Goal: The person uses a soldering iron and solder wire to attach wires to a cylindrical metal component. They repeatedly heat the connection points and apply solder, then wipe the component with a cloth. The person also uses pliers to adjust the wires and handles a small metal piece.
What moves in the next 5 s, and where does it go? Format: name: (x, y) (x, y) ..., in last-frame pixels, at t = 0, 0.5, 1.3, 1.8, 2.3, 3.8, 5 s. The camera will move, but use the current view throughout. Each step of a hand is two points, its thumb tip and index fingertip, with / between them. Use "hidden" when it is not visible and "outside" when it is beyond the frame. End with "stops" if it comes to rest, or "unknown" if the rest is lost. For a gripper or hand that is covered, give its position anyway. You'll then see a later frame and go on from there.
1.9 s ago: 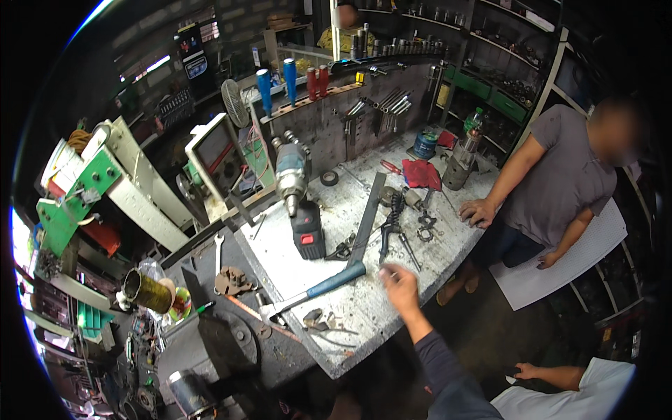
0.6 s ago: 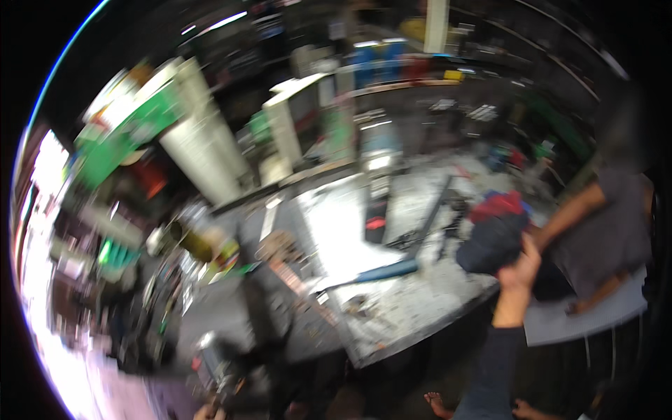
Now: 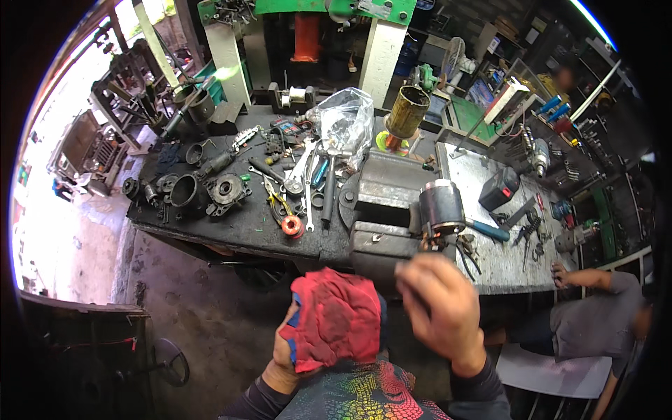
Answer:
red and blue cloth: (336, 319) (330, 312) (349, 309) (339, 311) (347, 310) (342, 319) (361, 320)
left hand: (292, 304)/(326, 288) (315, 299)/(339, 291) (324, 295)/(345, 278) (333, 294)/(343, 298) (330, 286)/(348, 281) (342, 319)/(337, 306) (349, 336)/(340, 325)
right hand: (405, 288)/(403, 271) (344, 304)/(341, 292) (387, 297)/(374, 278) (348, 311)/(354, 289) (368, 283)/(363, 282) (356, 317)/(358, 301) (369, 333)/(372, 313)

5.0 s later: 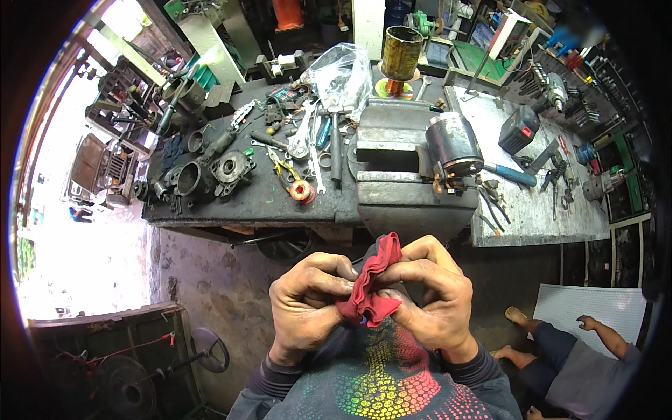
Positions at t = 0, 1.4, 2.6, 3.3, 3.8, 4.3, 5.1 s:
red and blue cloth: (373, 283) (409, 269) (397, 276) (407, 265) (398, 182) (384, 163) (387, 149)
small metal piece with copper lead: hidden (408, 263) hidden hidden (479, 243) (478, 208) (445, 183)
left hand: (360, 303)/(348, 291) (389, 268)/(394, 254) (394, 278)/(391, 260) (403, 269)/(403, 253) (356, 152)/(342, 130) (368, 166)/(367, 154) (444, 199)/(443, 175)
right hand: (381, 299)/(381, 275) (447, 263)/(430, 247) (408, 267)/(398, 259) (429, 278)/(434, 258) (484, 254)/(492, 238) (486, 220)/(493, 203) (472, 202)/(481, 176)

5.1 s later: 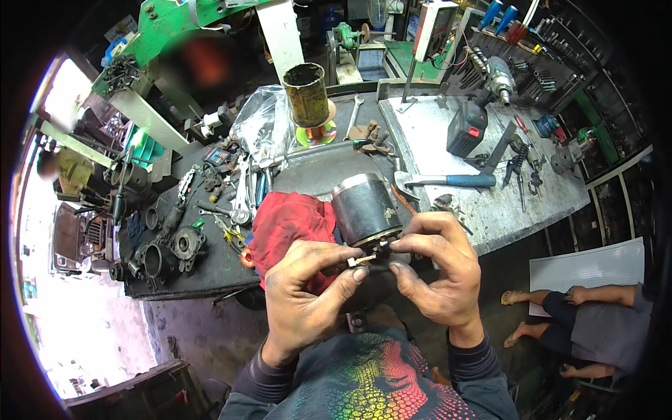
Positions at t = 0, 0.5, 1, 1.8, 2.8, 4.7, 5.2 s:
small metal piece with copper lead: (358, 260) (365, 256) (365, 252) (297, 256) hidden hidden (315, 273)
left hand: (360, 276)/(355, 252) (362, 268)/(357, 244) (360, 265)/(354, 241) (307, 260)/(297, 248) (323, 272)/(304, 245) (318, 279)/(322, 258) (319, 285)/(309, 242)
right hand: (394, 271)/(396, 245) (385, 264)/(385, 242) (393, 260)/(400, 227) (426, 259)/(432, 229) (365, 336)/(367, 307) (365, 322)/(363, 309) (356, 324)/(354, 309)

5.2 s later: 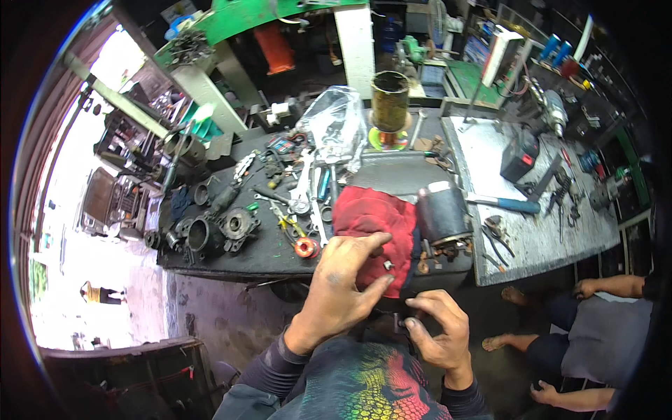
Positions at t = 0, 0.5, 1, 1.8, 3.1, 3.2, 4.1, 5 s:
orange spool of solder wire: (306, 248) (306, 248) (304, 248) (321, 257) (311, 255) stops
soldering iron: (173, 163) (173, 163) (173, 163) (173, 163) (173, 163) (173, 163) (221, 138) (402, 69)
left hand: (386, 278)/(387, 236) (280, 272)/(286, 292) (231, 289)/(232, 288) (279, 266)/(285, 262) (235, 258)/(240, 252) (231, 261)/(236, 256) (208, 264)/(212, 257) (343, 158)/(331, 123)
right hand: (410, 322)/(412, 306) (321, 343)/(312, 320) (307, 264)/(312, 255) (315, 264)/(336, 250) (292, 250)/(304, 242) (280, 237)/(289, 229) (239, 156)/(253, 157) (442, 67)/(450, 65)

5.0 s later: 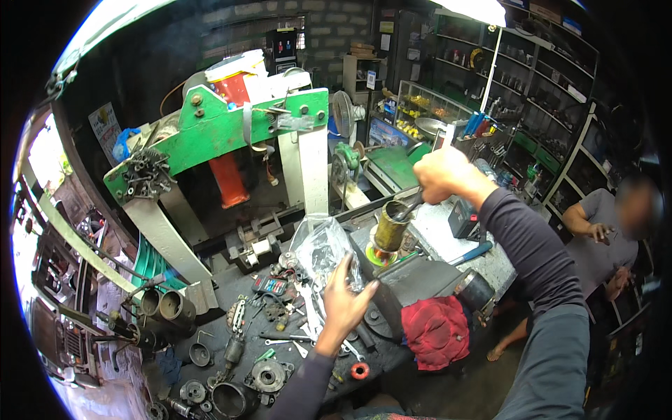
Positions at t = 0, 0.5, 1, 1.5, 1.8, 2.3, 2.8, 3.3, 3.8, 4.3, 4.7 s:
soldering iron: (416, 202) (417, 201) (459, 191) (212, 297) (168, 319) (165, 317) (169, 321) (172, 330) stops
left hand: (374, 284)/(348, 257) (397, 240)/(375, 219) (379, 275)/(352, 255) (279, 408)/(273, 395) outside outside outside/(237, 414) outside outside outside outside
right hand: (439, 192)/(437, 186) (440, 195)/(437, 186) (492, 215)/(486, 198) (249, 316)/(258, 312) (178, 325)/(188, 327) (173, 321)/(184, 322) (182, 305)/(187, 309) (246, 380)/(242, 370) outside outside/(354, 418) outside

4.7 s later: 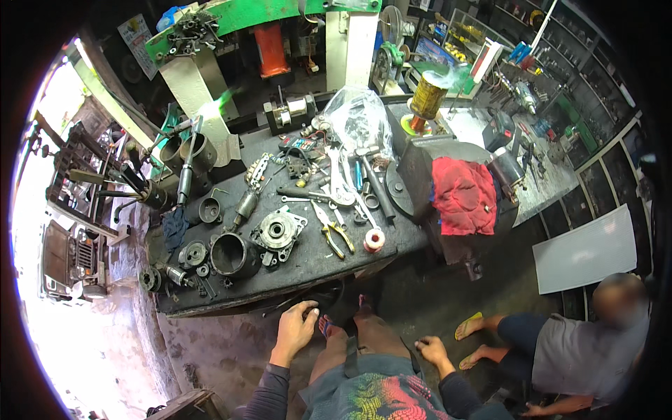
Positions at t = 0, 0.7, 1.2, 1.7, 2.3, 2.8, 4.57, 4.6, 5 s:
yellow-handled long-nose pliers: (331, 229) (324, 228) (320, 226) (329, 248) (471, 272) (480, 267) (464, 265) stops
left hand: (316, 312)/(315, 305) (333, 235)/(316, 236) (334, 233)/(313, 235) (312, 243)/(325, 240) (465, 307)/(466, 299) (479, 295)/(476, 287) (464, 293)/(456, 285) stops
right hand: (417, 343)/(419, 344) (444, 319)/(442, 320) (455, 309)/(454, 311) (506, 282)/(506, 277) (497, 209)/(495, 202) (502, 216)/(503, 208) (495, 220)/(500, 208) (495, 219)/(500, 207) (495, 217)/(496, 215)

